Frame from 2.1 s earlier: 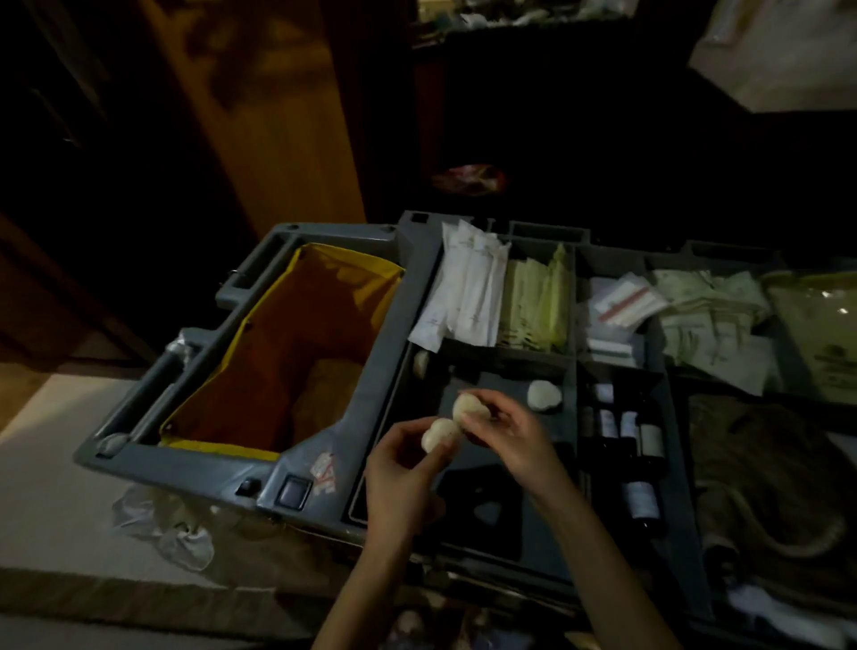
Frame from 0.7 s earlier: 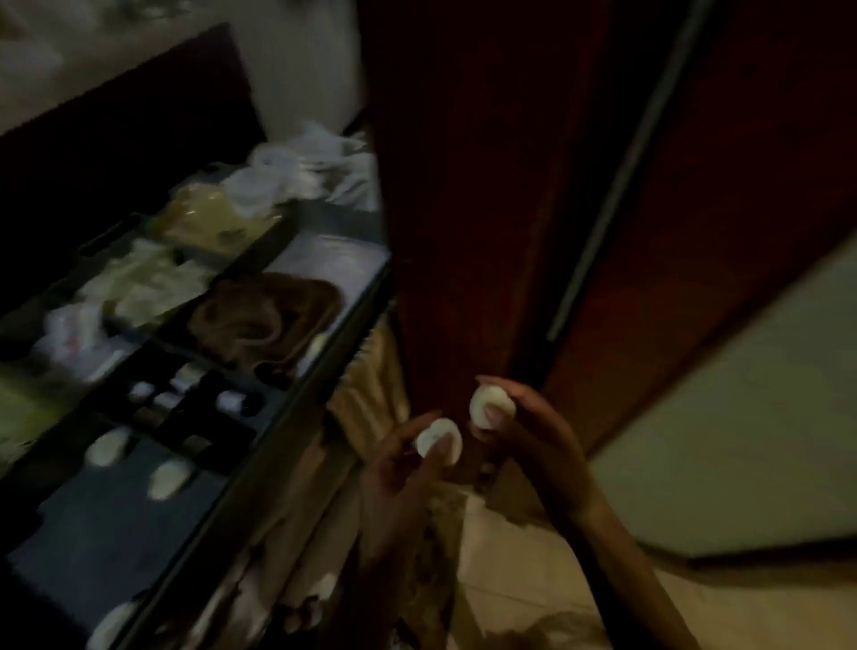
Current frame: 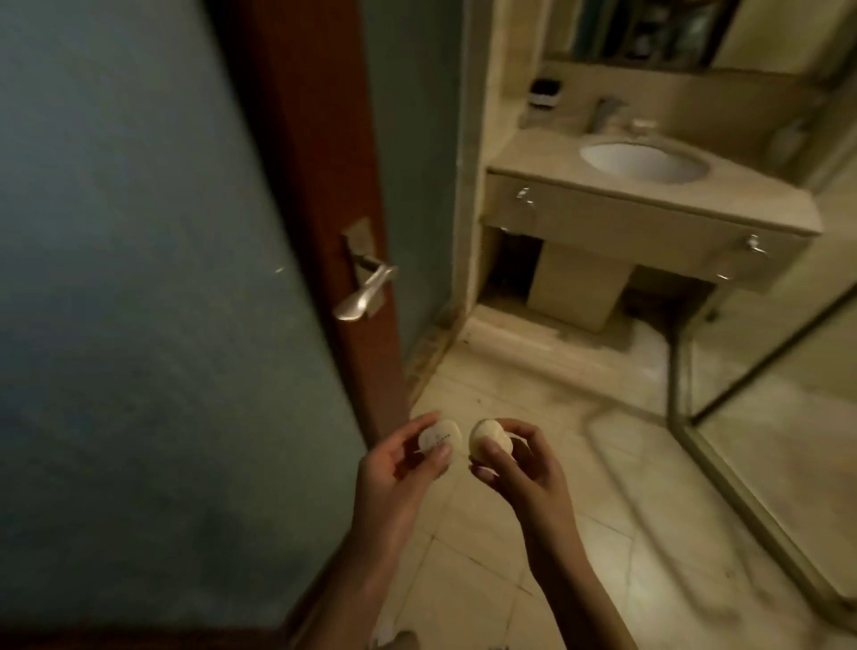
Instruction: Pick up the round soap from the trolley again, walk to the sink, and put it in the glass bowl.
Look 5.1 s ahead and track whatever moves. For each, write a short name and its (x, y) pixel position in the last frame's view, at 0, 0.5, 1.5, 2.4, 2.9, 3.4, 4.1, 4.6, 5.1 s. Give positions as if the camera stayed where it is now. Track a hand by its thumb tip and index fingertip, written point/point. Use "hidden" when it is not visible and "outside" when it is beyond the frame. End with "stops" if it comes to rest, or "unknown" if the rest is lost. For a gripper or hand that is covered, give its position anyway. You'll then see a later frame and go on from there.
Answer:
small white round soap: (439, 440) (569, 340) (692, 177) (700, 131) (668, 107) (642, 114) (633, 124) stops
small cream round soap: (490, 440) (604, 345) (716, 180) (720, 130) (686, 101) (656, 114) (647, 123) stops
left hand: (453, 451)/(442, 416) (575, 348)/(573, 328) (696, 177)/(689, 171) (704, 130)/(702, 126) (670, 105)/(667, 105) (644, 114)/(641, 113) (637, 121)/(632, 121) stops
right hand: (478, 440)/(486, 429) (599, 342)/(598, 341) (712, 181)/(716, 180) (718, 128)/(716, 130) (685, 100)/(682, 102) (655, 112)/(654, 115) (645, 122)/(647, 123) (641, 129)/(646, 126) (642, 128)/(648, 123)

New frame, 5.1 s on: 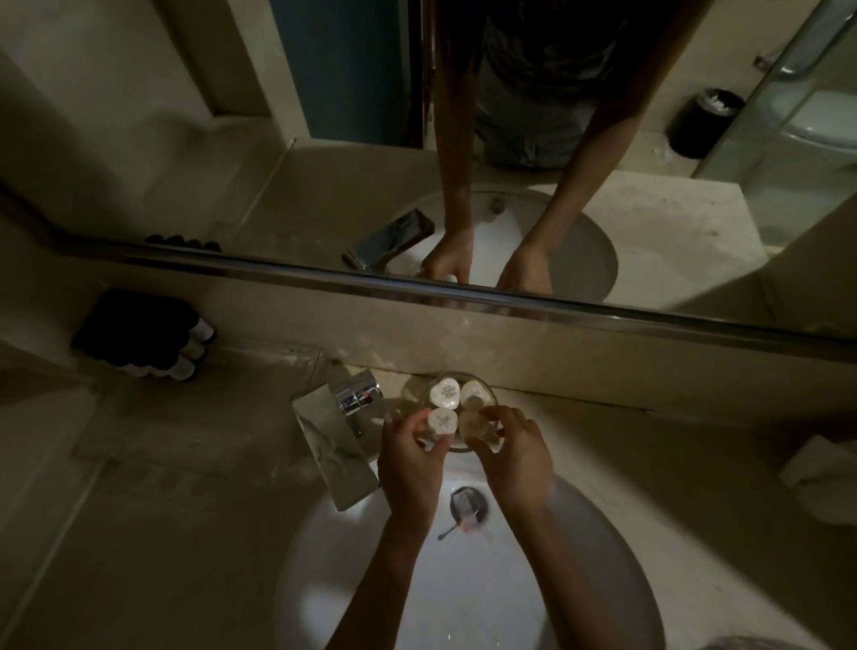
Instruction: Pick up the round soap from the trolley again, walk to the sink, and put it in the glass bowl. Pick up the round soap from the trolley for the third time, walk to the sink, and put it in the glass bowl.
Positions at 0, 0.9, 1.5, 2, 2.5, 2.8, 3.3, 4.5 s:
left hand: (452, 437)/(429, 410) (458, 462)/(433, 425) (460, 642)/(459, 634) outside unknown
right hand: (467, 440)/(480, 416) (479, 454)/(487, 429) (528, 641)/(529, 621) outside outside unknown

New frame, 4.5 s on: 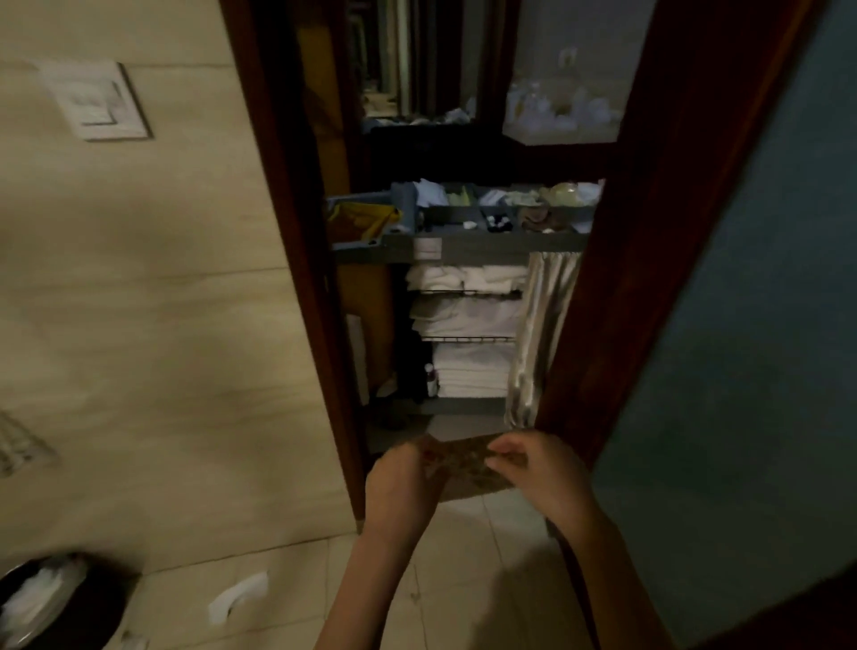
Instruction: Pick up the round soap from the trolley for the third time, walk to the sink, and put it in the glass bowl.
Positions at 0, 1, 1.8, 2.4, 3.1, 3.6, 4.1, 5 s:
small white heart-shaped soap: hidden hidden hidden (440, 225) (446, 214) (449, 206) (443, 204) (376, 245)
left hand: (448, 459)/(444, 442) (435, 279)/(433, 274) (433, 280)/(432, 277) (432, 223)/(433, 217) (430, 225)/(431, 219) (441, 215)/(439, 211) (446, 205)/(441, 208) (377, 235)/(370, 240)
right hand: (485, 459)/(484, 446) (454, 283)/(454, 281) (447, 272)/(446, 270) (454, 221)/(453, 219) (444, 245)/(437, 241) (450, 210)/(450, 206) (444, 207)/(442, 210) (380, 241)/(370, 242)

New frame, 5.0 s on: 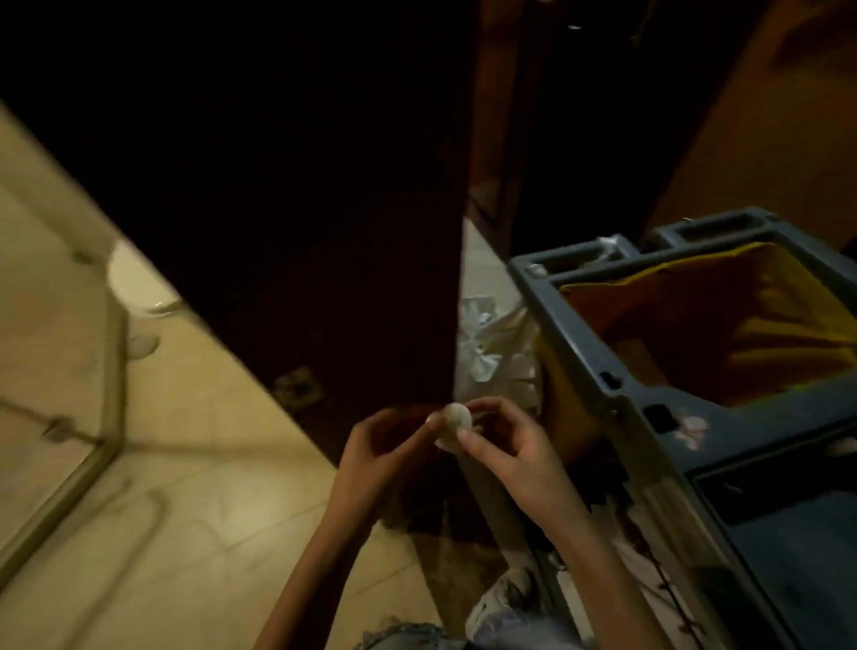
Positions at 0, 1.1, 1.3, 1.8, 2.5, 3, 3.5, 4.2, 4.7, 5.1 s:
small white heart-shaped soap: (454, 426) outside outside outside outside outside hidden hidden hidden hidden
left hand: (443, 424)/(446, 410) outside outside outside outside unknown
right hand: (459, 434)/(458, 409) outside outside outside outside unknown

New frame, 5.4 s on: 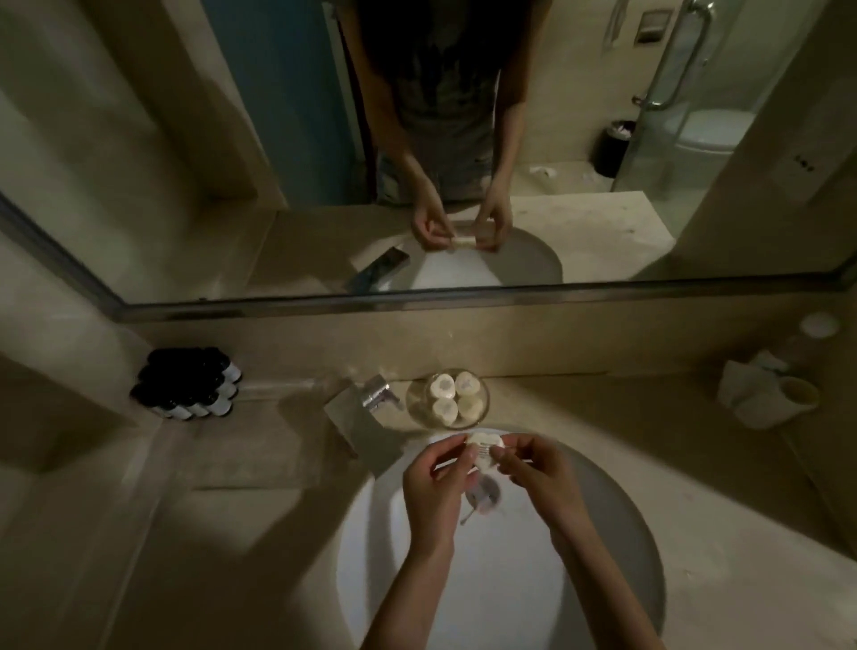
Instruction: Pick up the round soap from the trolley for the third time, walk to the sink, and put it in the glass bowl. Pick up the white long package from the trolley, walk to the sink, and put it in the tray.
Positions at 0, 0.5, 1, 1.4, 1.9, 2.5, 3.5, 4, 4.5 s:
small white heart-shaped soap: (483, 450) (460, 392) (455, 393) (455, 394) (454, 396) (454, 396) (454, 396) (454, 396) hidden
left hand: (473, 451)/(467, 438) (452, 386)/(449, 380) (448, 395)/(444, 385) (446, 391)/(444, 385) (466, 420)/(462, 405) (474, 560)/(478, 547) outside outside unknown
right hand: (496, 449)/(493, 447) (468, 392)/(469, 389) (462, 389)/(466, 385) (461, 388)/(468, 385) (483, 403)/(483, 397) (541, 551)/(539, 550) outside outside unknown

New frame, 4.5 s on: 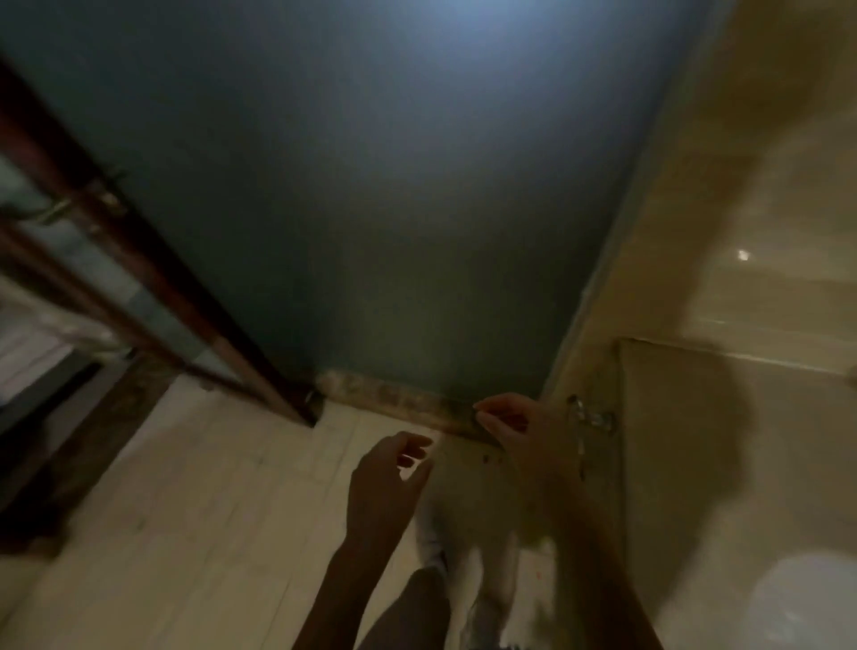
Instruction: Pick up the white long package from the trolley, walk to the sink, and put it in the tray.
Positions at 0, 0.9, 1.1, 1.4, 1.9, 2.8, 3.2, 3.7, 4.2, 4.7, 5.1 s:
left hand: (436, 459)/(435, 443) outside outside outside outside outside outside outside outside outside outside
right hand: (477, 416)/(474, 410) outside outside outside outside outside outside outside outside outside outside

